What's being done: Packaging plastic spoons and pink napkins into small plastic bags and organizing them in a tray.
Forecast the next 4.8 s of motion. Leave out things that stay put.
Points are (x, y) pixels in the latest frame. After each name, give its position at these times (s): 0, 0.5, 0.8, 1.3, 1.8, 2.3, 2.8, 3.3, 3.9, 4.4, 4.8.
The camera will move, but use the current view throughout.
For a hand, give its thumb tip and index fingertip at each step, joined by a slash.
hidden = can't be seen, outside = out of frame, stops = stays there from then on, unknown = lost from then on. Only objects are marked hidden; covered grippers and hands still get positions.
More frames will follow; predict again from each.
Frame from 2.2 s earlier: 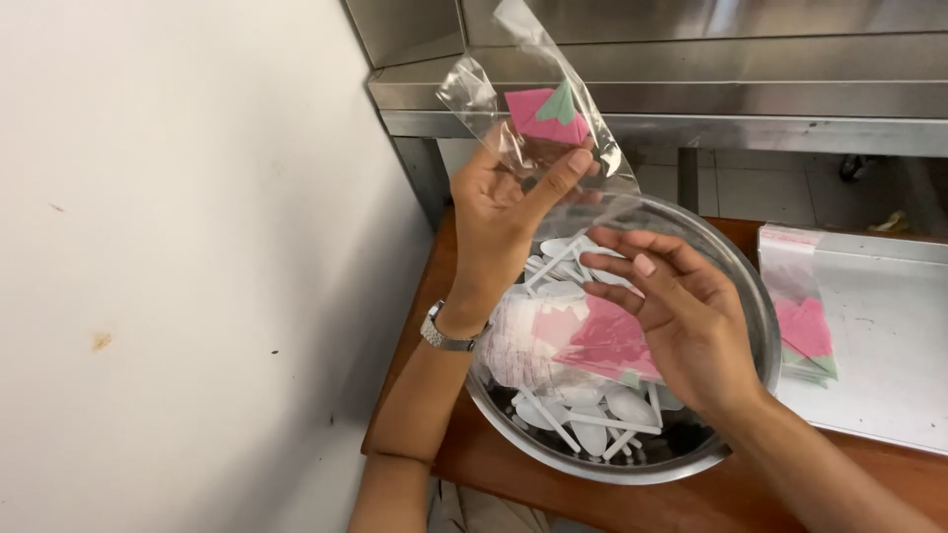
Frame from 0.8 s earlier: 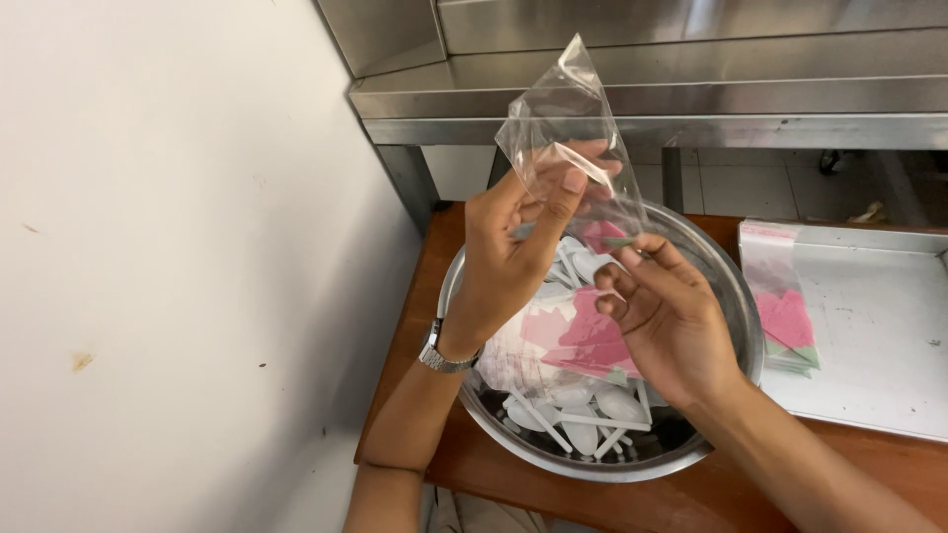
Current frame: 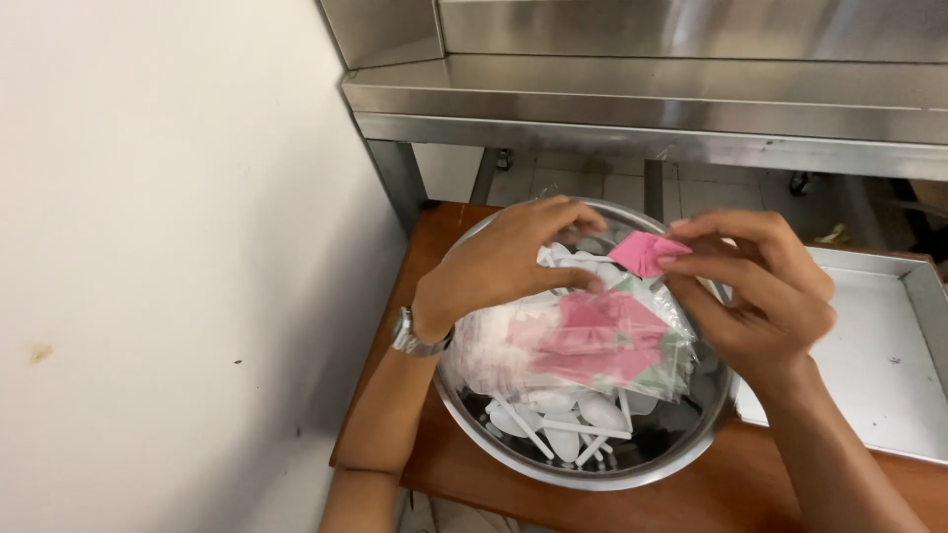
folded pink and green napkin: (646, 253) (661, 258) (652, 259) (668, 253) (665, 238) (676, 288) (652, 287) (657, 288) (664, 250) (636, 258) (647, 242)
left hand: (609, 288)/(603, 238) (648, 288)/(662, 258) (654, 289)/(660, 259) (668, 285)/(668, 259) (657, 278)/(645, 182) (652, 277)/(673, 276) (641, 255)/(651, 280) (643, 267)/(641, 288) (657, 281)/(666, 243) (646, 242)/(662, 227) (657, 272)/(665, 243)
right hand: (659, 253)/(673, 255) (665, 294)/(682, 245) (663, 276)/(679, 264) (697, 238)/(721, 239) (661, 257)/(694, 224) (690, 296)/(704, 305) (657, 307)/(673, 298) (694, 275)/(682, 282) (679, 269)/(699, 262) (657, 266)/(670, 240) (661, 260)/(669, 247)

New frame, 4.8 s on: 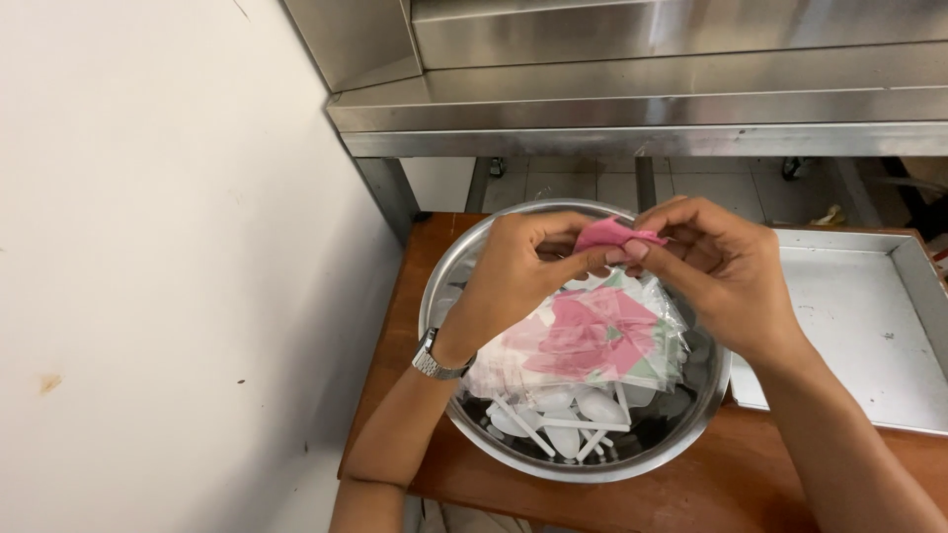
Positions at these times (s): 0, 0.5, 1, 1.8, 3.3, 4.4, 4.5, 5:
clear plastic bag: hidden hidden hidden hidden (564, 181) (608, 249) (614, 250) (598, 226)
folded pink and green napkin: (616, 237) (635, 266) (627, 264) (625, 268) (643, 259) (665, 289) (660, 301) (666, 255)
left hand: (624, 265)/(632, 236) (593, 328)/(622, 198) (618, 265)/(624, 248) (620, 265)/(621, 257) (524, 169)/(519, 163) (606, 255)/(590, 237) (606, 247)/(590, 234) (587, 221)/(585, 216)
right hand: (633, 254)/(639, 241) (655, 262)/(625, 285) (645, 242)/(622, 231) (646, 254)/(638, 194) (638, 256)/(625, 243) (631, 285)/(620, 283) (629, 298)/(613, 290) (661, 246)/(663, 232)

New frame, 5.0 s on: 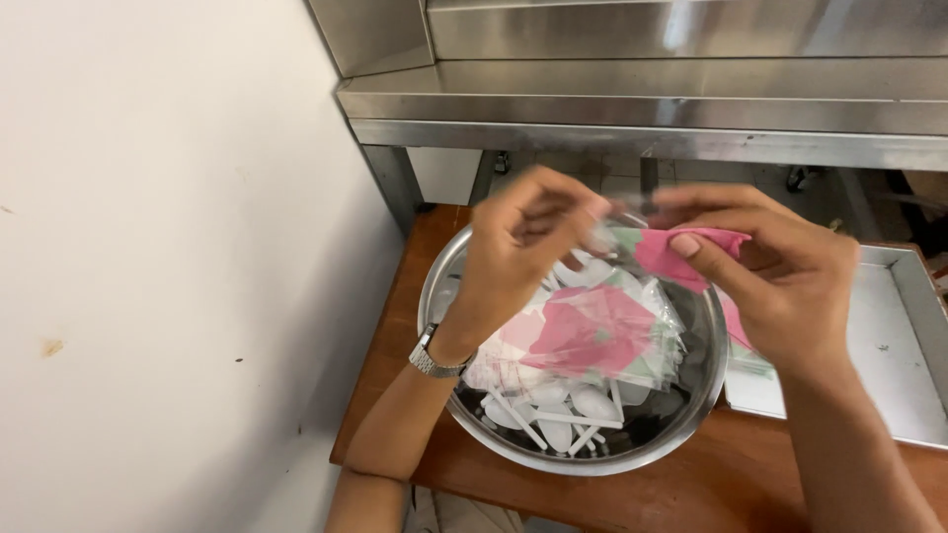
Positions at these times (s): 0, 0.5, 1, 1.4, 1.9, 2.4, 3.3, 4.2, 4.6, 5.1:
clear plastic bag: (610, 222) (546, 180) (646, 270) (649, 244) (674, 266) (658, 262) (645, 266) (653, 260) (660, 261) (646, 264)
folded pink and green napkin: (677, 255) (665, 266) (740, 289) (787, 256) (773, 263) (726, 274) (662, 264) (647, 259) (656, 260) (639, 263)
left hand: (600, 216)/(598, 211) (497, 155)/(447, 130) (626, 301)/(639, 278) (628, 265)/(635, 257) (634, 273)/(640, 254) (647, 303)/(645, 279) (647, 296)/(632, 303) (643, 290)/(655, 254) (646, 292)/(658, 258) (648, 289)/(660, 249)
right hand: (672, 245)/(675, 231) (653, 264)/(645, 253) (715, 289)/(705, 283) (778, 241)/(786, 234) (783, 263)/(792, 240) (711, 261)/(721, 246) (678, 294)/(670, 248) (644, 304)/(656, 227) (660, 304)/(666, 200) (647, 309)/(653, 187)

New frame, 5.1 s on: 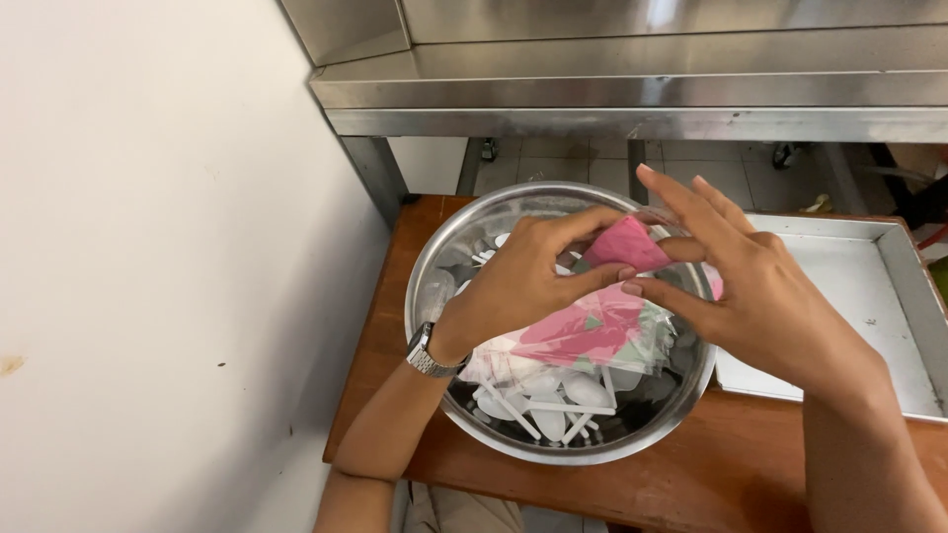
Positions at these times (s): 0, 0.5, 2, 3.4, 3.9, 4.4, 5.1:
clear plastic bag: (634, 247) (621, 252) (763, 268) (744, 285) (735, 274) (737, 273) (730, 266)
folded pink and green napkin: (627, 246) (610, 257) (764, 275) (743, 279) (737, 271) (739, 269) (729, 264)
left hand: (636, 272)/(647, 231) (635, 277)/(647, 238) (540, 251)/(531, 233) (547, 264)/(537, 241) (545, 265)/(532, 243) stops
right hand: (636, 293)/(639, 167) (633, 296)/(637, 177) (780, 260)/(785, 256) (761, 305)/(773, 291) (754, 297)/(767, 299) (738, 371)/(778, 245) (732, 369)/(743, 253)

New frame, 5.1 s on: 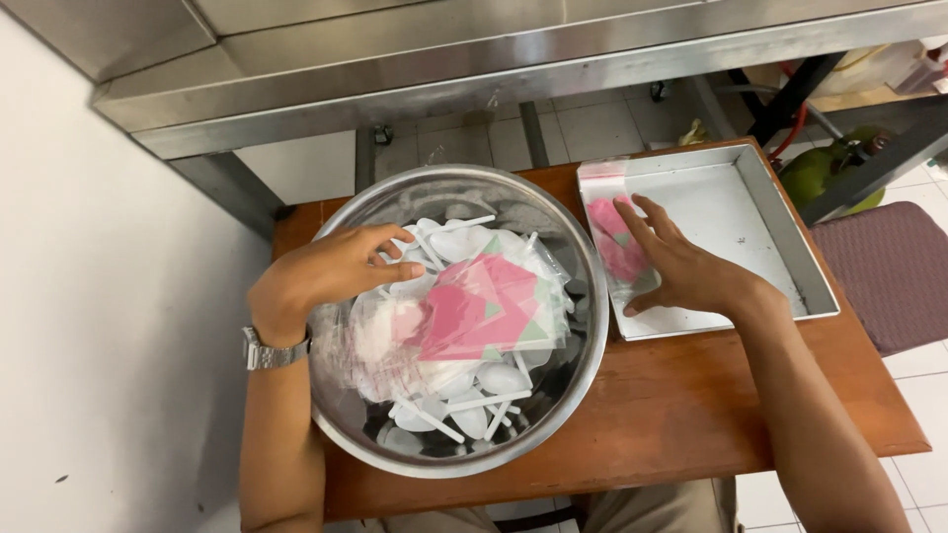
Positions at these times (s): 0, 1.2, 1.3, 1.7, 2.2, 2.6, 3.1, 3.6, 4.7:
clear bag with pink napkin: hidden hidden hidden (449, 322) (393, 357) (318, 449) (513, 406) (470, 454) (630, 234)
left hand: (419, 271)/(406, 246) (419, 264)/(406, 246) (420, 265)/(407, 244) (461, 330)/(439, 306) (435, 273)/(413, 287) (483, 284)/(511, 290) (496, 340)/(478, 228) (506, 316)/(490, 247) (388, 209)/(380, 185)
right hand: (631, 322)/(619, 207) (632, 253)/(648, 178) (634, 257)/(646, 180) (629, 254)/(646, 177) (641, 216)/(650, 175) (662, 265)/(582, 276) (580, 331)/(577, 319) (547, 381)/(535, 370) (660, 221)/(660, 205)

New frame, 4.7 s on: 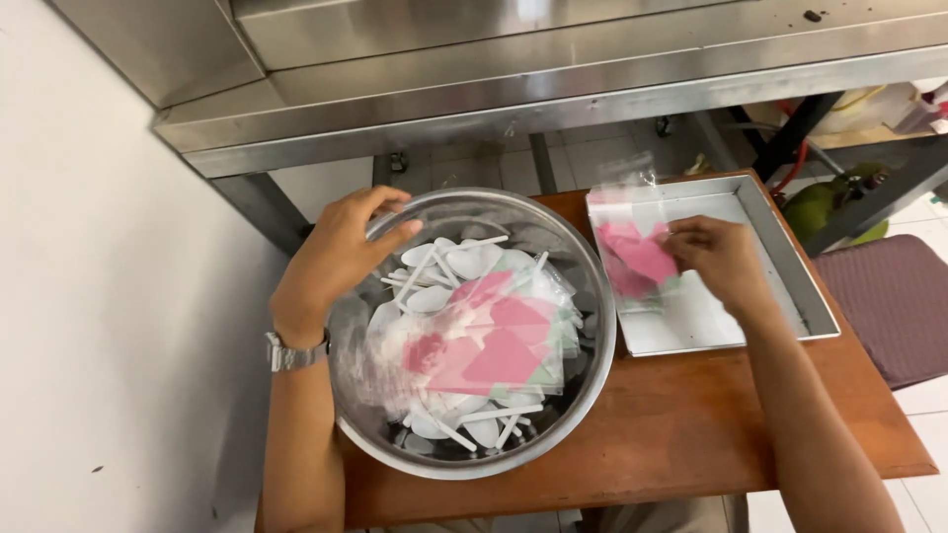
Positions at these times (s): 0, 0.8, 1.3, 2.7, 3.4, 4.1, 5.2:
clear bag with pink napkin: (640, 249) (624, 250) (583, 265) stops
clear bag with pink napkin: hidden hidden hidden (489, 316) (458, 236) (445, 254) (465, 251)
left hand: (418, 224)/(410, 203) (415, 236)/(403, 217) (475, 385)/(477, 344) (444, 270)/(427, 270) (446, 298)/(473, 248) (415, 210)/(418, 189) (459, 220)/(475, 223)
right hand: (668, 244)/(667, 229) (648, 255)/(657, 249) (651, 253)/(658, 244) (505, 330)/(503, 315) (491, 276)/(478, 251) (488, 288)/(493, 286) (500, 251)/(521, 206)

